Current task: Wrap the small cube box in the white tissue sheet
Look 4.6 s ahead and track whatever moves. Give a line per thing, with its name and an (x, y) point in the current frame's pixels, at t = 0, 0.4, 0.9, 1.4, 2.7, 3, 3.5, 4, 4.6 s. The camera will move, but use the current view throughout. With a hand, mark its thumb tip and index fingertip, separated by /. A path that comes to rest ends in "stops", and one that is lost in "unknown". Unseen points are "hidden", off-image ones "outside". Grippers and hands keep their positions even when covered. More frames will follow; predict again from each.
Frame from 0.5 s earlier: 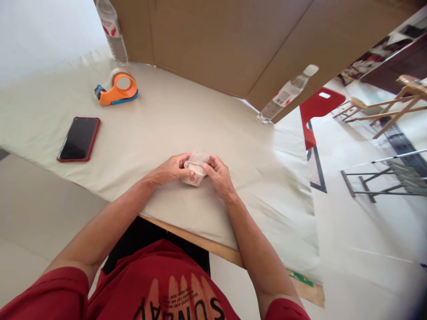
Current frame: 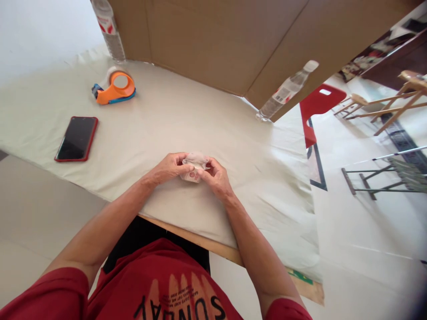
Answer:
left hand: (195, 168)/(198, 162) (194, 166)/(196, 164) (193, 164)/(194, 156) (193, 163)/(193, 153) (194, 174)/(193, 167) stops
right hand: (196, 169)/(197, 158) (193, 172)/(195, 161) (190, 174)/(194, 161) (190, 171)/(192, 162) (199, 152)/(200, 158) (197, 153)/(198, 158) (198, 156)/(199, 160) (200, 160)/(194, 164) (201, 164)/(194, 167)

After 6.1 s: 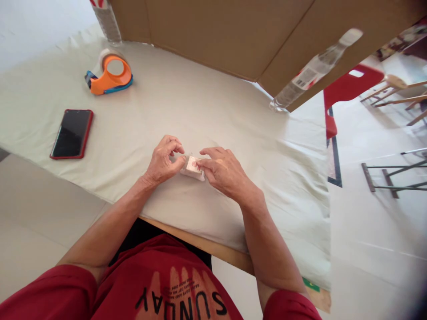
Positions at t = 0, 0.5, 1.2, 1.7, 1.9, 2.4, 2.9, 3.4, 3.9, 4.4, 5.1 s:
small cream cube box with red print: (194, 166) (194, 167) (191, 166) (192, 167) (195, 168) (195, 167) (193, 167) (195, 166) (194, 166) (194, 162) (186, 177)
white tissue sheet: (193, 168) (194, 169) (191, 167) (192, 168) (194, 170) (195, 169) (194, 168) (196, 168) (194, 166) (196, 158) (203, 162)
left hand: (181, 157)/(183, 155) (185, 159)/(187, 149) (191, 164)/(194, 147) (190, 164)/(193, 148) (189, 165)/(193, 148) (189, 176)/(194, 142) (190, 175)/(196, 143) (190, 174)/(197, 143) (190, 174)/(196, 143) (190, 170)/(196, 135) (194, 161)/(198, 146)
right hand: (203, 165)/(197, 167) (203, 163)/(197, 169) (204, 170)/(197, 173) (202, 171)/(191, 173) (214, 160)/(203, 157) (209, 165)/(203, 158) (200, 162)/(197, 163) (210, 153)/(205, 154) (201, 156)/(197, 160) (209, 147)/(205, 150) (231, 136)/(226, 139)

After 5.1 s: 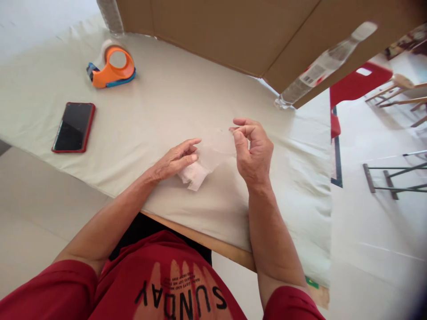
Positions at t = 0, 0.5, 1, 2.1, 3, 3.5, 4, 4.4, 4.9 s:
small cream cube box with red print: (191, 173) (190, 171) (190, 171) (190, 171) (190, 171) (199, 159) (245, 142) (246, 144) (247, 147)
white tissue sheet: (207, 158) (200, 154) (202, 147) (204, 142) (200, 141) (203, 150) (203, 150) (206, 148) (194, 159)
left hand: (198, 157)/(202, 142) (193, 150)/(189, 154) (191, 149)/(188, 140) (176, 142)/(173, 144) (186, 143)/(189, 144) (179, 159)/(191, 152) (194, 174)/(197, 147) (194, 175)/(197, 147) (190, 161)/(186, 137)
right hand: (237, 132)/(231, 135) (224, 143)/(219, 136) (212, 144)/(212, 135) (227, 147)/(225, 137) (210, 146)/(207, 155) (203, 161)/(203, 152) (240, 149)/(242, 135) (225, 145)/(224, 130) (206, 177)/(205, 153)

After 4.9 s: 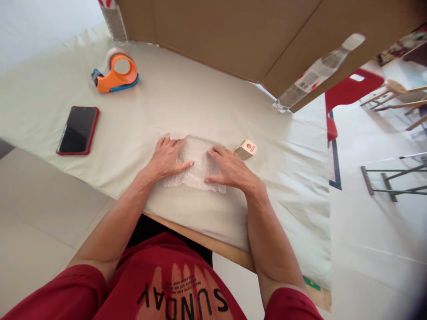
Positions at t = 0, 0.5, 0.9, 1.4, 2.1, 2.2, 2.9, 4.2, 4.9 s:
small cream cube box with red print: (246, 149) (246, 149) (246, 149) (246, 149) (201, 156) (201, 155) (200, 153) (198, 155) (197, 159)
white tissue sheet: (196, 161) (198, 162) (198, 159) (202, 151) (202, 151) (202, 151) (202, 151) (204, 140) (202, 146)
left hand: (191, 164)/(188, 140) (182, 155)/(185, 135) (186, 153)/(189, 142) (190, 164)/(188, 150) (189, 165)/(188, 149) (187, 165)/(189, 148) (185, 166)/(188, 146) (191, 155)/(185, 155) (190, 154)/(185, 155)
right hand: (207, 179)/(206, 155) (206, 181)/(206, 157) (206, 180)/(205, 157) (238, 152)/(242, 138) (203, 161)/(198, 144) (203, 162)/(200, 144) (201, 159)/(199, 145) (203, 151)/(207, 154) (205, 152)/(213, 157)

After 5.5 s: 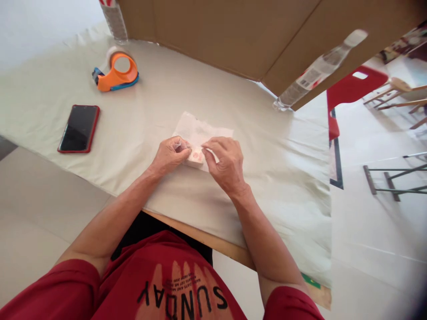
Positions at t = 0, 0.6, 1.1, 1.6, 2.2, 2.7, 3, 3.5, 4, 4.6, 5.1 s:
white tissue sheet: (201, 141) (199, 142) (199, 141) (199, 139) (207, 141) (213, 144) (209, 144) (211, 147) (211, 148) (211, 149) (203, 144)
left hand: (191, 151)/(183, 153) (179, 145)/(174, 145) (179, 148)/(172, 147) (180, 152)/(175, 154) (184, 150)/(179, 151) (184, 158)/(195, 161) (193, 157)/(192, 163) (193, 158)/(200, 156) (196, 158)/(202, 153) (200, 158)/(202, 154) (197, 160)/(202, 153)
right hand: (203, 150)/(199, 149) (189, 162)/(188, 155) (189, 162)/(188, 156) (188, 162)/(189, 155) (189, 161)/(189, 154) (198, 164)/(192, 147) (207, 156)/(201, 140) (216, 159)/(225, 152) (219, 162)/(232, 152) (214, 160)/(228, 141) (203, 155)/(213, 139)

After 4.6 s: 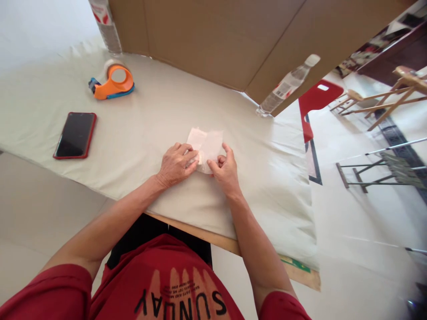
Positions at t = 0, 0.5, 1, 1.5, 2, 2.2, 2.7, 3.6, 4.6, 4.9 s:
white tissue sheet: (206, 150) (198, 146) (195, 143) (199, 145) (199, 146) (200, 144) (195, 160) (193, 158) (192, 162) (191, 163)
left hand: (196, 159)/(197, 155) (194, 161)/(197, 154) (192, 160)/(196, 144) (191, 161)/(200, 155) (191, 160)/(200, 155) (192, 161)/(199, 154) (195, 161)/(194, 148) (194, 157)/(194, 144) (193, 158)/(192, 156) (192, 157)/(192, 159)
right hand: (208, 161)/(220, 143) (199, 156)/(206, 141) (199, 164)/(197, 141) (206, 148)/(202, 134) (194, 137)/(200, 135) (196, 136)/(198, 137) (197, 162)/(190, 157) (200, 149)/(199, 157) (192, 159)/(191, 158) (195, 158)/(190, 157)

